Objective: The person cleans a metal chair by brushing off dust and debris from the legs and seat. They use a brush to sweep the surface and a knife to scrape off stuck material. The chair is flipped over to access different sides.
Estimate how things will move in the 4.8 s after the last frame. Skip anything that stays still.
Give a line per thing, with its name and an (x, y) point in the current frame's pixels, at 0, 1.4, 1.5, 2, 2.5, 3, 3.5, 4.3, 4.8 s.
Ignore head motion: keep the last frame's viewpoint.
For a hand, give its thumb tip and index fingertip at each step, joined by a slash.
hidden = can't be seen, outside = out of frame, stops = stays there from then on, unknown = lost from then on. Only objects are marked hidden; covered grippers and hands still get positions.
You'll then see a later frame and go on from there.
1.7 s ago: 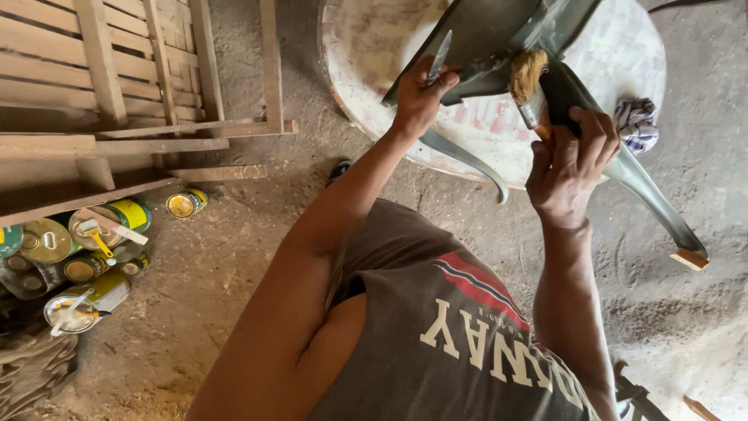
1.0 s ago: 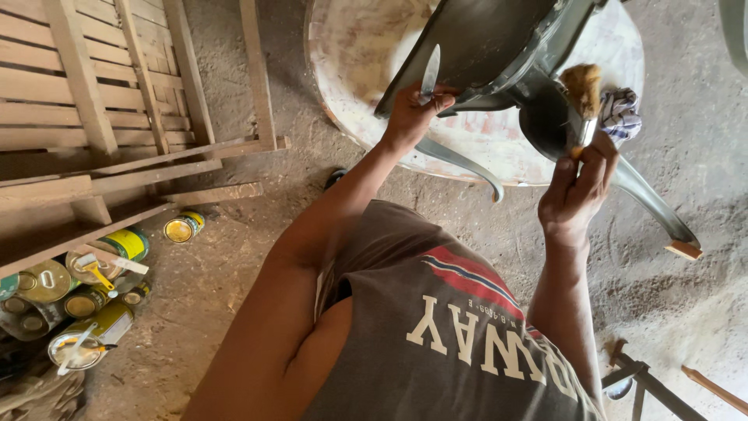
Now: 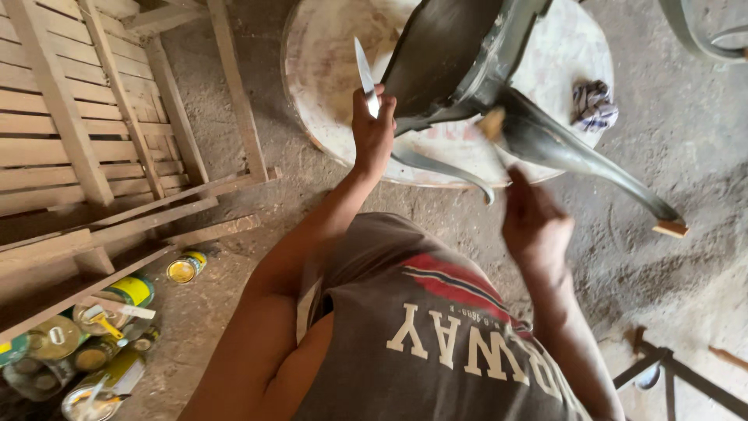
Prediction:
dark green chair with curved legs: (482, 61) (483, 62) (483, 61) (485, 66) (490, 47) (519, 4) (519, 4) outside outside
orange-handled paintbrush: (503, 150) (606, 71) (605, 70) (528, 71) (517, 124) (515, 95) (587, 73) outside outside
flat metal knife: (366, 77) (432, 31) (430, 32) (432, 27) (394, 62) (499, 141) (643, 62) (648, 32) outside
left hand: (391, 97)/(383, 88) (467, 73)/(451, 88) (467, 71)/(451, 88) (467, 73)/(458, 80) (407, 72)/(425, 89) (490, 99)/(508, 141) (583, 121)/(561, 129) (514, 25)/outside outside
right hand: (512, 183)/(514, 165) (591, 111)/(608, 90) (591, 111)/(608, 90) (552, 109)/(556, 84) (537, 150)/(544, 128) (515, 185)/(546, 133) (631, 118)/(634, 95) (601, 16)/outside outside

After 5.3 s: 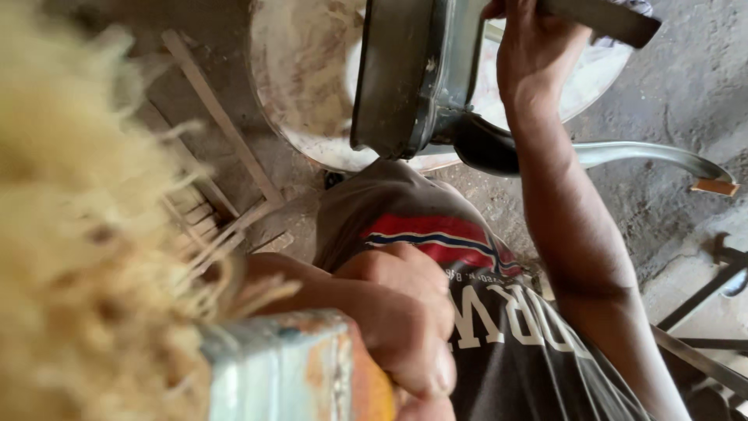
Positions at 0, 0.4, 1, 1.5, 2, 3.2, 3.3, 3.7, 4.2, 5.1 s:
dark green chair with curved legs: (430, 76) (430, 76) (452, 40) (467, 12) outside (451, 3) outside outside outside (446, 2)
orange-handled paintbrush: (257, 357) (312, 42) outside outside outside outside outside outside outside outside
flat metal knife: (590, 14) (535, 6) (516, 45) outside outside outside outside outside outside (506, 64)
left hand: (438, 254)/(403, 198) (415, 125)/(393, 107) (430, 47)/(420, 27) (445, 28)/(418, 5) (443, 23)/outside (416, 19)/outside (424, 17)/(421, 5) (441, 10)/(420, 1) (433, 10)/(422, 3) (411, 20)/(420, 6)
right hand: outside outside (476, 10)/(470, 0) outside outside outside outside outside outside (467, 43)/(461, 35)

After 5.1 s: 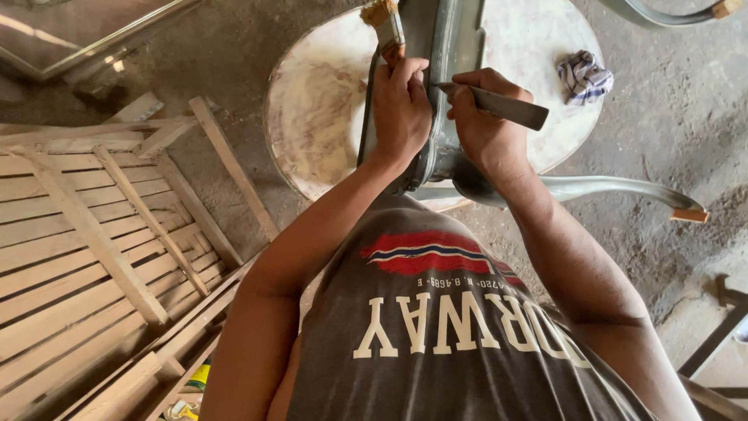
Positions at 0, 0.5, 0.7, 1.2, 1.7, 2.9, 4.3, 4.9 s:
dark green chair with curved legs: (444, 58) (444, 88) (444, 92) (439, 100) (445, 103) (461, 39) (460, 40) (499, 190)
orange-handled paintbrush: (389, 33) (391, 43) (389, 45) (389, 58) (397, 69) outside outside (393, 114)
flat metal knife: (493, 103) (472, 171) (465, 189) (474, 187) (472, 192) outside outside (533, 50)
left hand: (416, 74)/(423, 64) (416, 74)/(420, 64) (414, 76)/(419, 64) (424, 86)/(421, 100) (435, 96)/(426, 107) (463, 49)/(442, 28) (461, 27)/(441, 6) (418, 140)/(429, 123)
right hand: (462, 88)/(456, 83) (450, 139)/(449, 128) (442, 154)/(440, 145) (448, 156)/(445, 145) (451, 158)/(448, 147) outside outside (552, 46)/(527, 31)

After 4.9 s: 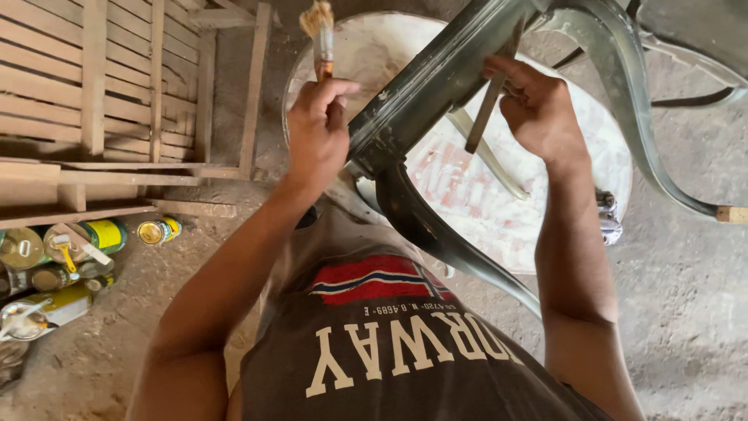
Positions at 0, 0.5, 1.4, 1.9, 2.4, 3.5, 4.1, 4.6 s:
dark green chair with curved legs: (438, 82) (438, 82) (438, 82) (438, 82) (438, 82) (441, 84) (453, 92) (505, 166)
orange-handled paintbrush: (323, 49) (279, 83) (245, 236) (380, 288) (299, 262) (333, 68) (328, 56) (347, 113)
flat metal knife: (493, 91) hidden hidden (419, 342) (554, 241) (503, 67) (524, 68) hidden
left hand: (339, 97)/(353, 85) (311, 123)/(322, 113) (249, 267)/(251, 247) (368, 313)/(365, 306) (330, 278)/(327, 283) (340, 103)/(337, 113) (334, 91)/(324, 99) (352, 128)/(354, 135)
right hand: (513, 101)/(495, 67) (453, 83)/(432, 69) (454, 310)/(450, 299) (438, 374)/(438, 354) (536, 264)/(512, 258) (478, 82)/(461, 90) (508, 81)/(488, 84) (605, 131)/(582, 137)

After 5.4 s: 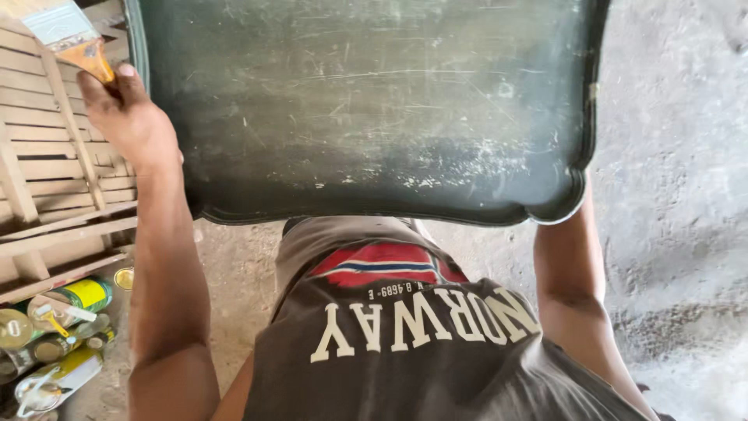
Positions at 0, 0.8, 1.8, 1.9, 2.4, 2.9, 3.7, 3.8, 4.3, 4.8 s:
dark green chair with curved legs: (368, 94) (399, 62) stops
orange-handled paintbrush: (70, 37) outside (455, 75) (458, 76) (454, 72) outside outside outside outside outside
left hand: (125, 74)/(103, 52) (335, 44)/(323, 42) (432, 123)/(431, 93) (433, 124)/(432, 93) (430, 123)/(427, 92) (447, 12)/outside (443, 20)/outside (444, 19)/outside (443, 19)/outside (439, 13)/outside
right hand: (563, 108)/(548, 106) (673, 102)/(672, 101) outside outside outside outside outside outside outside outside

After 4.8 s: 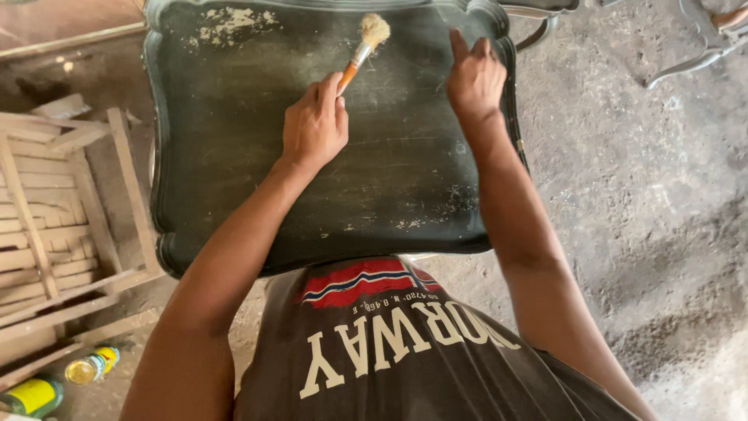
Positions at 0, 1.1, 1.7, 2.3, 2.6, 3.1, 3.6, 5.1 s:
orange-handled paintbrush: (360, 55) (358, 55) (357, 53) (367, 56) (369, 60) (369, 60) (354, 60) (131, 133)
flat metal knife: (450, 23) hidden (500, 6) (505, 29) (505, 31) (487, 25) (468, 19) (262, 20)
left hand: (340, 99)/(338, 73) (339, 102)/(335, 77) (338, 100)/(334, 75) (344, 102)/(344, 75) (346, 103)/(346, 77) (346, 103)/(345, 77) (334, 101)/(331, 79) (150, 190)/(120, 166)
right hand: (470, 53)/(460, 29) (512, 24)/(514, 18) (525, 8)/(518, 10) (502, 55)/(506, 33) (499, 44)/(483, 44) (472, 46)/(470, 27) (472, 47)/(472, 30) (303, 62)/(281, 27)

